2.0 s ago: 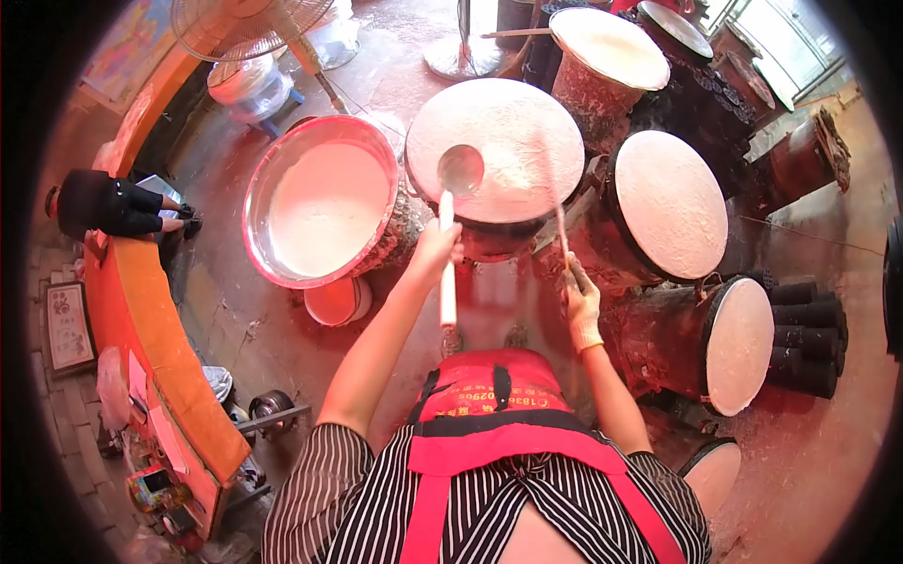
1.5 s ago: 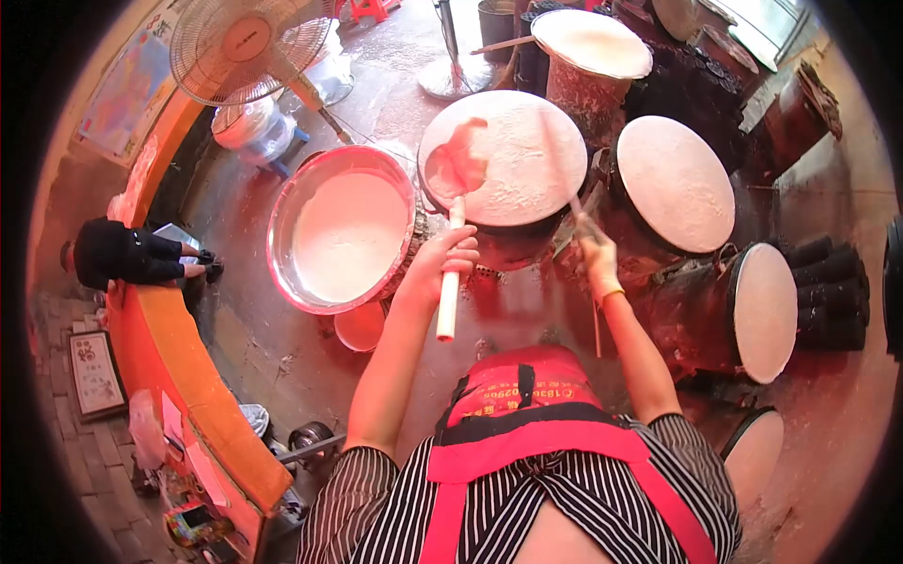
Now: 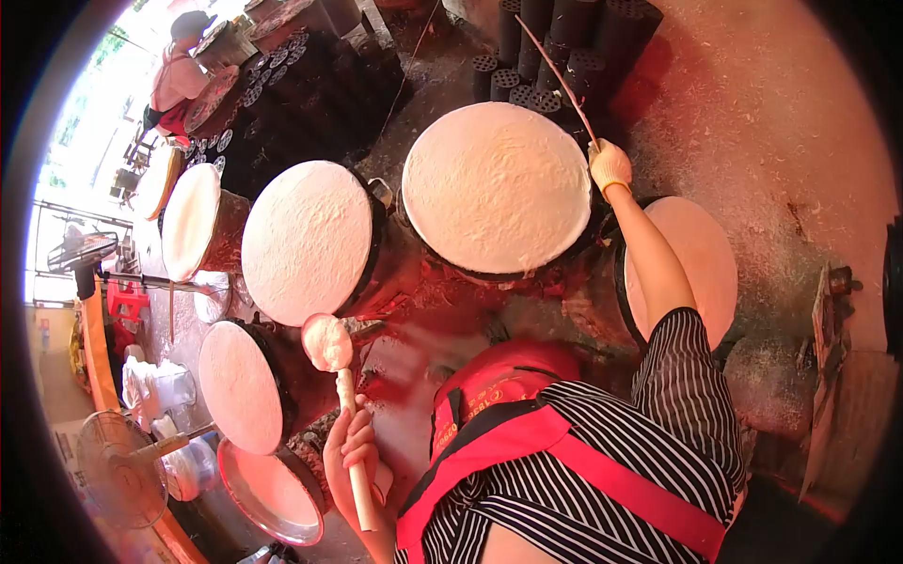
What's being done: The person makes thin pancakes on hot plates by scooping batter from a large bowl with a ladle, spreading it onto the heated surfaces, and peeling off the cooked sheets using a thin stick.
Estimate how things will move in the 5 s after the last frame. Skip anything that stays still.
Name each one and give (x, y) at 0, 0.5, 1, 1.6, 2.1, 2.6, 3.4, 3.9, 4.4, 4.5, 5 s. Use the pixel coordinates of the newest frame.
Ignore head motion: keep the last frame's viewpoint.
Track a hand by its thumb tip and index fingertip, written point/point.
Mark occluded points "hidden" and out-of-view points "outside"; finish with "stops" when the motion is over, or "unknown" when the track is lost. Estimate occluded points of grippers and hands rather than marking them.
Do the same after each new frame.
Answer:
metal ladle with pale handle: (348, 402) (337, 383) (323, 395) (256, 462) (218, 519) (218, 535) (270, 524) (244, 515) outside (220, 563) (251, 537)
long flat wooden spreading stick: (581, 113) (557, 93) (557, 93) (215, 181) (89, 273) (163, 300) (237, 503) (252, 502) (190, 515) (204, 509) (332, 436)
thin round cooked pancake: (495, 188) (494, 190) (493, 185) (335, 210) (219, 220) (181, 226) (189, 222) stops
left hand: (340, 408)/(358, 396) (329, 381)/(342, 369) (318, 390)/(329, 377) (253, 461)/(258, 452) (217, 518)/(217, 510) (220, 537)/(215, 526) (274, 528)/(264, 522) (241, 516)/(241, 514) outside (214, 563)/(218, 563) (246, 535)/(252, 534)
right hand: (592, 139)/(596, 142) (568, 132)/(576, 133) (563, 126)/(575, 130) (178, 185)/(183, 156) (81, 245)/(80, 242) (162, 275)/(159, 274) (255, 501)/(238, 502) (272, 495)/(256, 495) (227, 509)/(206, 513) (243, 505)/(219, 506) (368, 461)/(351, 447)

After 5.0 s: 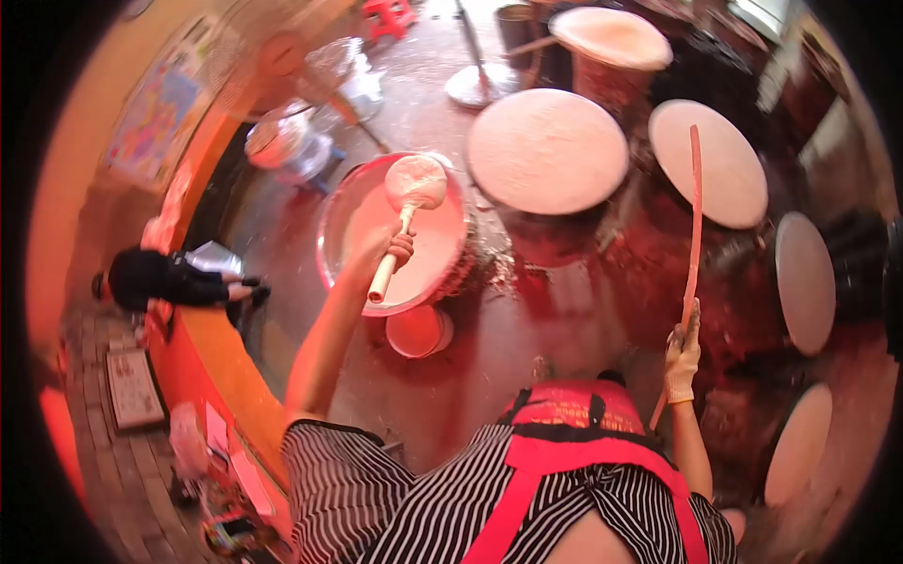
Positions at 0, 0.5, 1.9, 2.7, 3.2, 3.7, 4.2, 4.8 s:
metal ladle with pale handle: (404, 226) (827, 257) (828, 272) (775, 258) (784, 310) (782, 332) (781, 324) (715, 277)
long flat wooden spreading stick: (693, 275) (820, 402) (827, 336) (828, 305) (836, 314) (841, 327) (830, 360) (803, 291)
left hand: (401, 216)/(411, 225) (825, 253)/(815, 253) (829, 290)/(825, 292) (779, 280)/(775, 285) (786, 325)/(783, 333) (785, 348)/(782, 352) (780, 342)/(776, 349) (720, 304)/(717, 310)
right hand: (681, 323)/(697, 298) (796, 447)/(793, 433) (827, 334)/(830, 331) (829, 309)/(830, 302) (837, 326)/(836, 314) (844, 340)/(839, 330) (833, 384)/(830, 372) (792, 299)/(793, 293)

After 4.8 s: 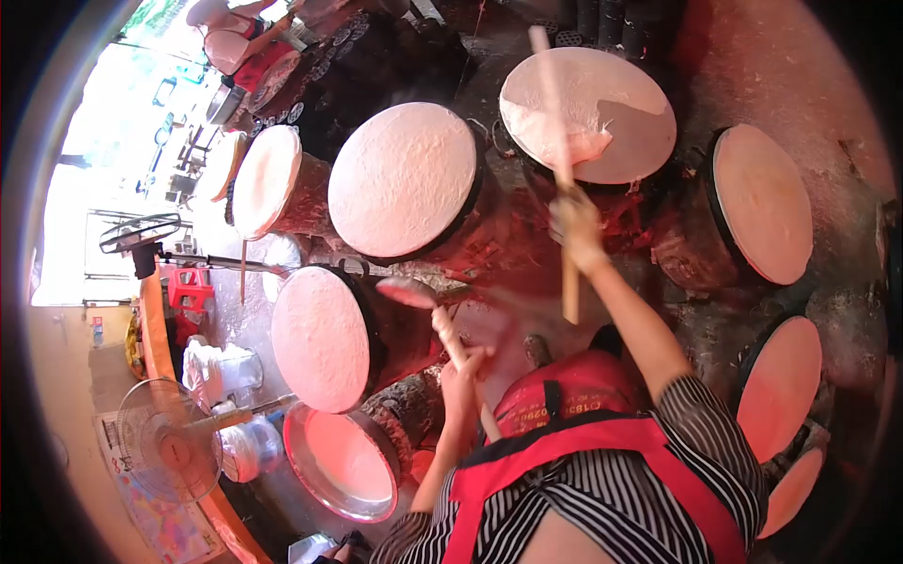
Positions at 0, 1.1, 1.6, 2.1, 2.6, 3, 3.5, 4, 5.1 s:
metal ladle with pale handle: (450, 338) (491, 356) (589, 312) (614, 284) (608, 277) (591, 202) (594, 174) (556, 219) (704, 193)
long flat wooden spreading stick: (563, 169) (643, 198) (693, 164) (696, 178) (679, 166) (684, 183) (688, 182) (669, 229) (754, 153)
left hand: (481, 347)/(488, 348) (517, 366)/(522, 351) (613, 309)/(613, 311) (624, 284)/(624, 291) (617, 280)/(614, 285) (602, 202)/(600, 212) (607, 175)/(602, 179) (561, 217)/(563, 222) (710, 201)/(709, 205)
right hand: (561, 196)/(556, 186) (645, 211)/(644, 201) (702, 167)/(692, 158) (697, 167)/(687, 155) (683, 162)/(676, 150) (698, 204)/(692, 189) (695, 184)/(686, 172) (669, 261)/(675, 243) (771, 194)/(775, 188)

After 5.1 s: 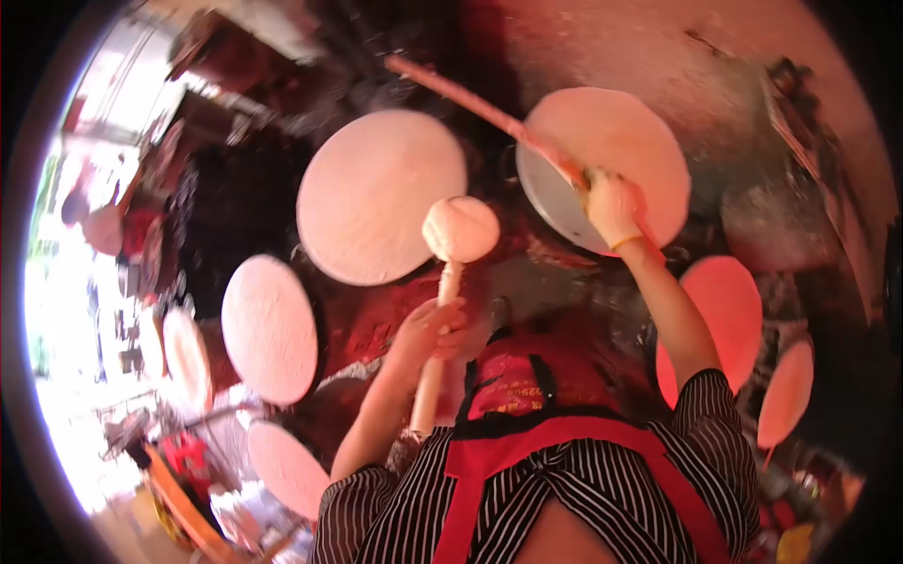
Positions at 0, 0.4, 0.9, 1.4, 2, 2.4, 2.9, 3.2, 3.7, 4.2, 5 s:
metal ladle with pale handle: (447, 293) (577, 261) (709, 332) (724, 341) (685, 218) (648, 149) (643, 83) (556, 109) (463, 237) (466, 286) (491, 349)
long flat wooden spreading stick: (543, 149) (872, 333) (804, 471) (782, 460) (708, 300) (664, 227) (648, 209) (644, 229) (637, 216) (644, 219) (664, 237)
thin round cooked pancake: (614, 162) (839, 215) (809, 389) (790, 399) stops
left hand: (455, 300)/(461, 299) (579, 266)/(578, 270) (707, 320)/(719, 328) (724, 359)/(717, 336) (691, 218)/(690, 200) (659, 150)/(653, 149) (637, 93)/(634, 84) (565, 120)/(565, 131) (482, 232)/(471, 249) (488, 271)/(488, 278) (515, 342)/(514, 335)
right hand: (584, 184)/(588, 172) (890, 302)/(890, 293) (805, 453)/(803, 450) (780, 448)/(781, 445) (711, 326)/(710, 302) (658, 231)/(677, 219) (646, 208)/(653, 204) (640, 232)/(647, 222) (641, 227)/(636, 217) (661, 254)/(651, 223) (681, 251)/(671, 241)

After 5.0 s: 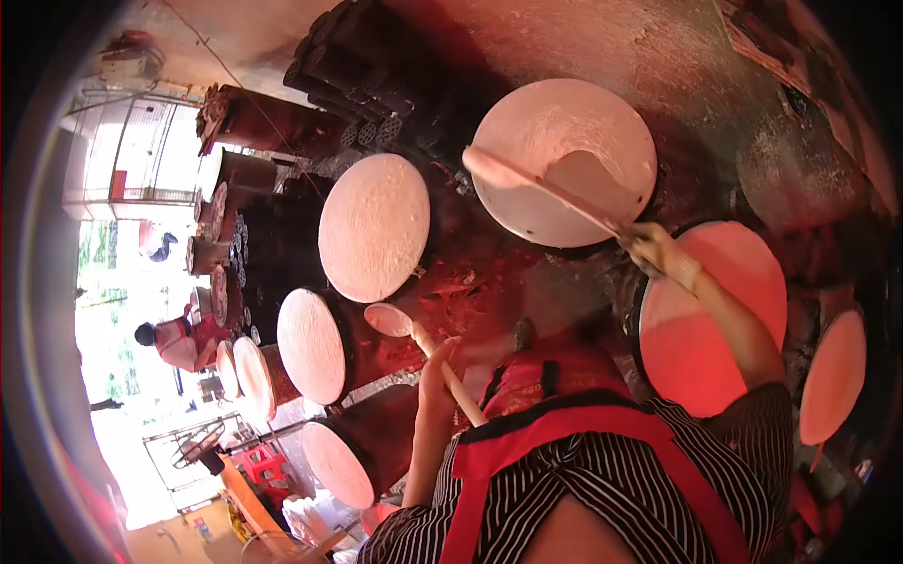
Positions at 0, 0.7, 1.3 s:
metal ladle with pale handle: (429, 348) (376, 345) (351, 372)
long flat wooden spreading stick: (600, 220) (544, 281) (495, 276)
left hand: (448, 342)/(454, 336) (386, 347)/(394, 337) (363, 377)/(369, 370)
right hand: (622, 231)/(610, 222) (531, 315)/(532, 303) (490, 285)/(500, 270)

